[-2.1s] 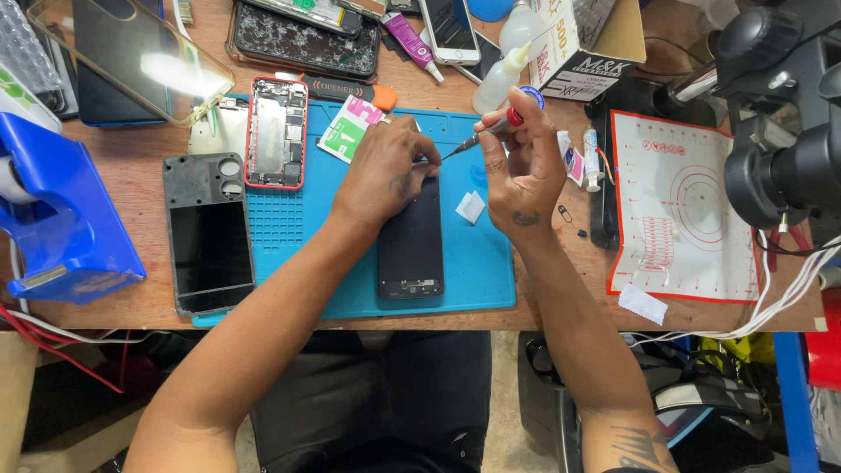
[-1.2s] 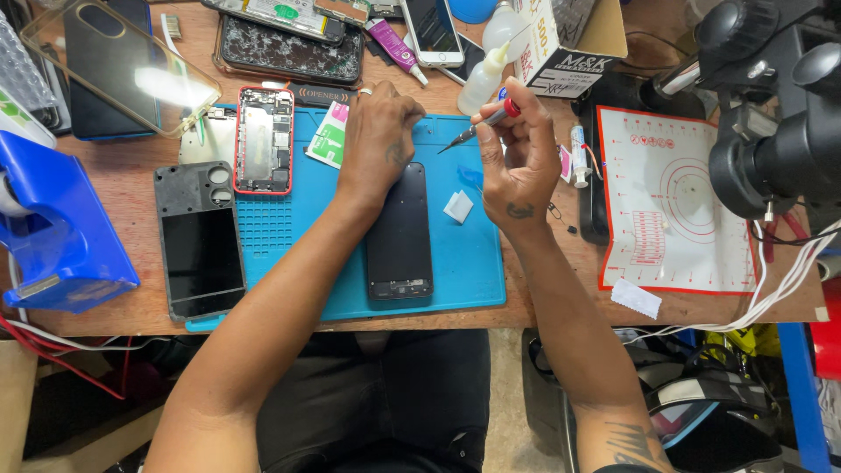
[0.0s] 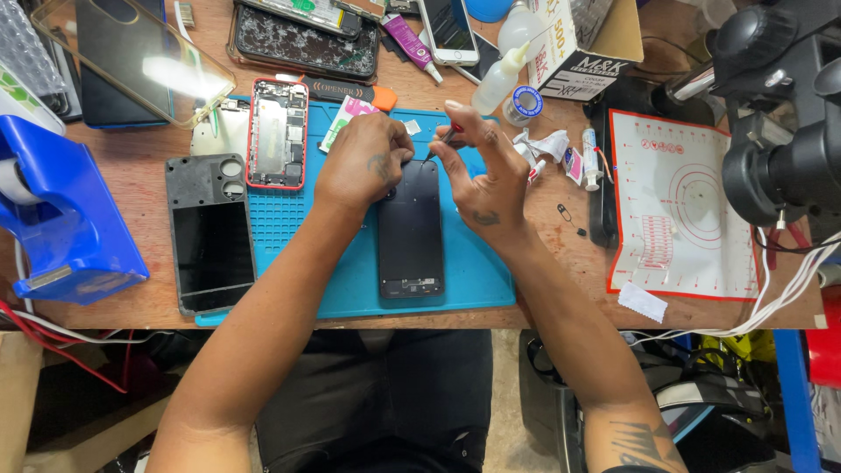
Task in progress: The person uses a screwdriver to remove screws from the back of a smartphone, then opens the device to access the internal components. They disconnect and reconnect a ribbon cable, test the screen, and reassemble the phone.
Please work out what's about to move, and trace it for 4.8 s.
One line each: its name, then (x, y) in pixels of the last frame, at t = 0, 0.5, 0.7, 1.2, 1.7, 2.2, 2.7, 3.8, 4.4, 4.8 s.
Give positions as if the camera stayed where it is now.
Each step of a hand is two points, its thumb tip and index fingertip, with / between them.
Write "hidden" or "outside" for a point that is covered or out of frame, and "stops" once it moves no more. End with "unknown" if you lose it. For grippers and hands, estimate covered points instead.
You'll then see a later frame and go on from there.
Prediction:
red-capped precision screwdriver: (444, 139) (444, 136) (447, 134) (450, 140) (466, 134) (496, 127) (495, 128) (503, 126) (489, 133) (450, 153)
left hand: (405, 157)/(406, 151) (407, 157)/(412, 152) (405, 162)/(412, 153) (404, 162)/(412, 155) (424, 168)/(423, 158) (425, 165)/(423, 156) (416, 189)/(417, 151) (422, 134)/(416, 131) (412, 123)/(416, 121) (394, 159)/(399, 151)
right hand: (434, 148)/(452, 105) (429, 148)/(455, 100) (453, 140)/(468, 97) (444, 139)/(465, 99) (464, 136)/(491, 93) (495, 124)/(530, 83) (494, 125)/(530, 82) (503, 123)/(540, 79) (483, 132)/(517, 90) (447, 151)/(469, 106)

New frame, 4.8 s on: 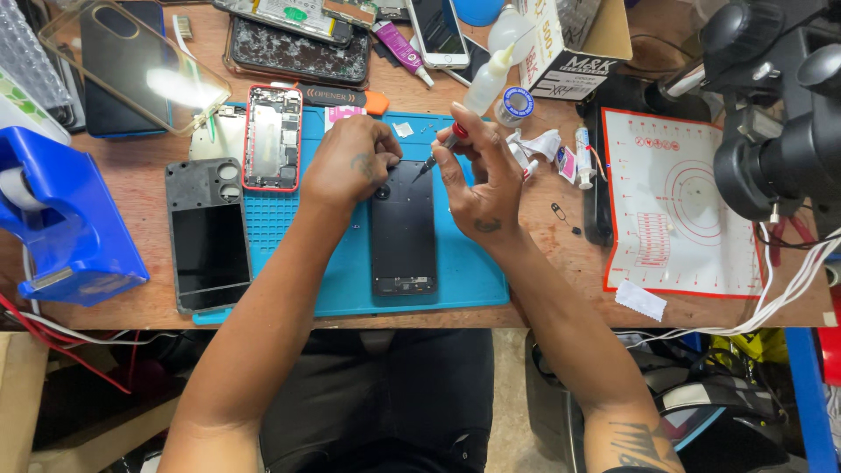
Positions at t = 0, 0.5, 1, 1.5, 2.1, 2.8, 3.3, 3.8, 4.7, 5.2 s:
red-capped precision screwdriver: (439, 154) (425, 168) (426, 168) (423, 175) (422, 172) (423, 172) (434, 169) (416, 144) (392, 131) (380, 135)
left hand: (389, 162)/(394, 154) (389, 161)/(392, 156) (388, 160)/(391, 154) (387, 160)/(391, 154) (387, 159)/(392, 154) (386, 157)/(391, 153) (384, 161)/(387, 154) (392, 206)/(371, 134) stops
right hand: (437, 152)/(455, 107) (422, 168)/(432, 121) (421, 167)/(433, 124) (409, 190)/(424, 150) (413, 191)/(424, 146) (416, 183)/(422, 142) (431, 170)/(451, 121) (420, 146)/(437, 103) (389, 130)/(398, 84) (375, 144)/(376, 97)

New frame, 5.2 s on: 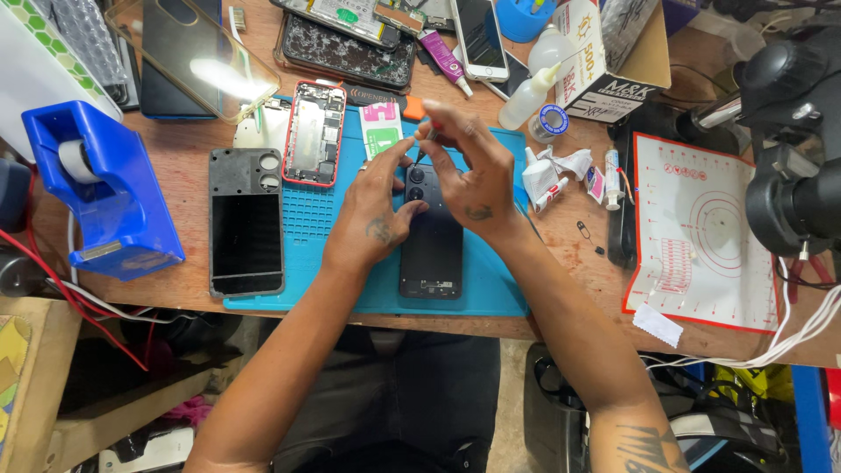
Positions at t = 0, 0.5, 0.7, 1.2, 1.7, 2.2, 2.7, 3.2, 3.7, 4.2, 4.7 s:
red-capped precision screwdriver: (428, 138) (439, 134) (435, 135) (440, 134) (451, 133) (447, 134) (448, 134) (456, 128) (457, 129) (460, 126) (511, 108)
left hand: (425, 215)/(412, 139) (414, 196)/(411, 137) (407, 190)/(411, 137) (407, 188)/(412, 138) (408, 187)/(414, 140) (410, 184)/(415, 139) (406, 176)/(414, 141) (406, 176)/(412, 142) (405, 177)/(413, 141) (409, 175)/(413, 141) (437, 153)/(432, 152)
right hand: (422, 146)/(431, 100) (423, 143)/(447, 97) (433, 145)/(450, 94) (434, 137)/(450, 88) (445, 138)/(474, 88) (439, 141)/(463, 92) (440, 138)/(465, 92) (451, 129)/(482, 80) (451, 130)/(483, 81) (455, 129)/(490, 79) (509, 110)/(556, 64)

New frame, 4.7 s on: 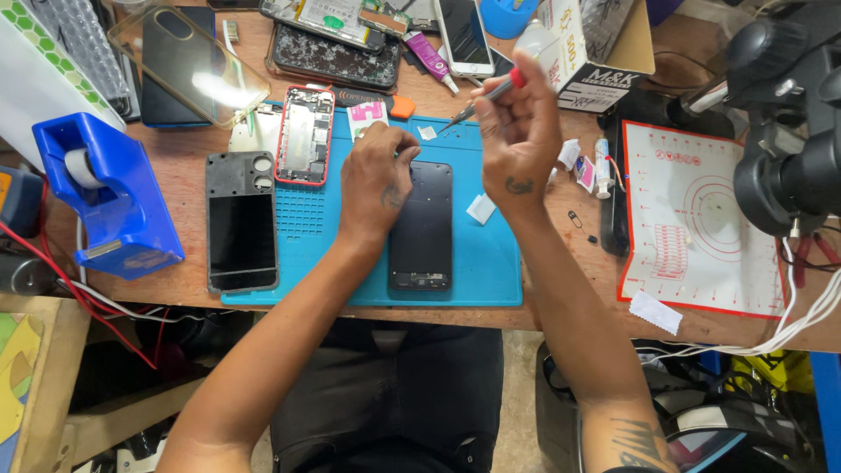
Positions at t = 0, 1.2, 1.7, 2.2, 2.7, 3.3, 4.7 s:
red-capped precision screwdriver: (481, 102) (436, 163) (436, 164) (437, 163) (434, 167) (436, 164) (490, 156)
left hand: (416, 151)/(411, 150) (383, 184)/(403, 172) (388, 182)/(404, 174) (386, 183)/(402, 175) (384, 184)/(401, 176) (382, 187)/(400, 175) (377, 178)/(384, 157)
right hand: (480, 104)/(520, 56) (431, 164)/(439, 116) (429, 168)/(437, 118) (431, 163)/(439, 114) (428, 170)/(431, 127) (442, 160)/(439, 120) (483, 168)/(475, 137)

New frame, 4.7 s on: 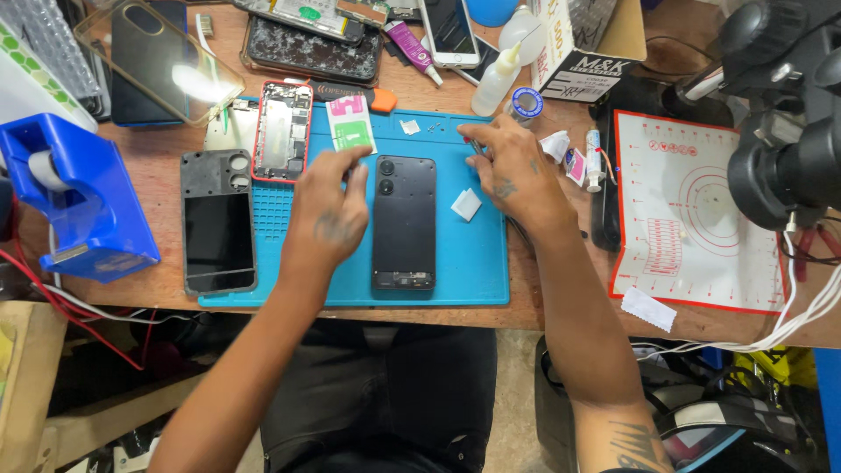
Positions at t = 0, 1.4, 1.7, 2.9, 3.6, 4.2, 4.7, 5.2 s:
red-capped precision screwdriver: (478, 148) (515, 156) (533, 176) (396, 262) (390, 271) (389, 260) (388, 260) (385, 267)
small translucent blue plastic film: hidden (502, 164) (519, 189) (451, 134) stops
left hand: (360, 171)/(367, 149) (384, 293)/(371, 242) (385, 292)/(372, 242) (384, 293)/(369, 241) (384, 292)/(369, 240) (384, 291)/(368, 241) (384, 291)/(368, 241) (387, 278)/(382, 241)
right hand: (471, 161)/(463, 129) (508, 166)/(514, 152) (526, 194)/(536, 174) (386, 269)/(398, 228) (372, 278)/(375, 245) (380, 281)/(391, 238) (387, 271)/(385, 238) (384, 273)/(380, 243)

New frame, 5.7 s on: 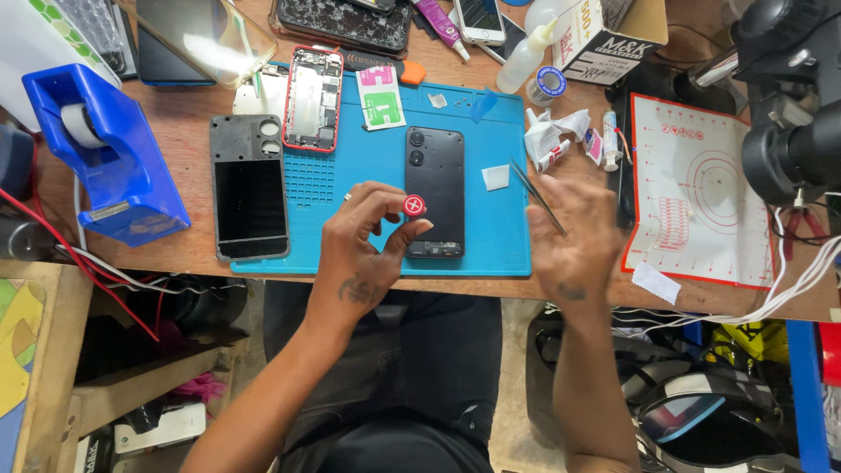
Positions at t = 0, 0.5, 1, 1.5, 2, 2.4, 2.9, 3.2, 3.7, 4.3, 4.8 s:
red-capped precision screwdriver: (411, 212) (413, 192) (397, 193) (407, 193) (396, 197) (391, 195) (378, 196) (379, 204) (381, 201) (374, 204) (370, 165)
metal tweezers: (539, 198) (543, 201) (448, 249) (441, 250) (438, 250) (438, 249) (437, 249) (437, 248) (437, 243) (484, 212) (542, 190)
left hand: (429, 224)/(417, 206) (422, 208)/(426, 179) (426, 209)/(405, 196) (429, 211)/(412, 192) (419, 214)/(405, 196) (413, 210)/(398, 197) (422, 197)/(397, 194) (422, 204)/(412, 202) (415, 208)/(405, 201) (404, 211)/(399, 208) (388, 153)/(367, 139)
right hand: (524, 210)/(543, 178) (548, 209)/(551, 202) (469, 267)/(459, 245) (469, 271)/(451, 246) (460, 268)/(450, 248) (464, 269)/(450, 247) (456, 265)/(449, 247) (461, 264)/(450, 246) (465, 252)/(449, 238) (502, 231)/(497, 212) (436, 249)/(460, 202)

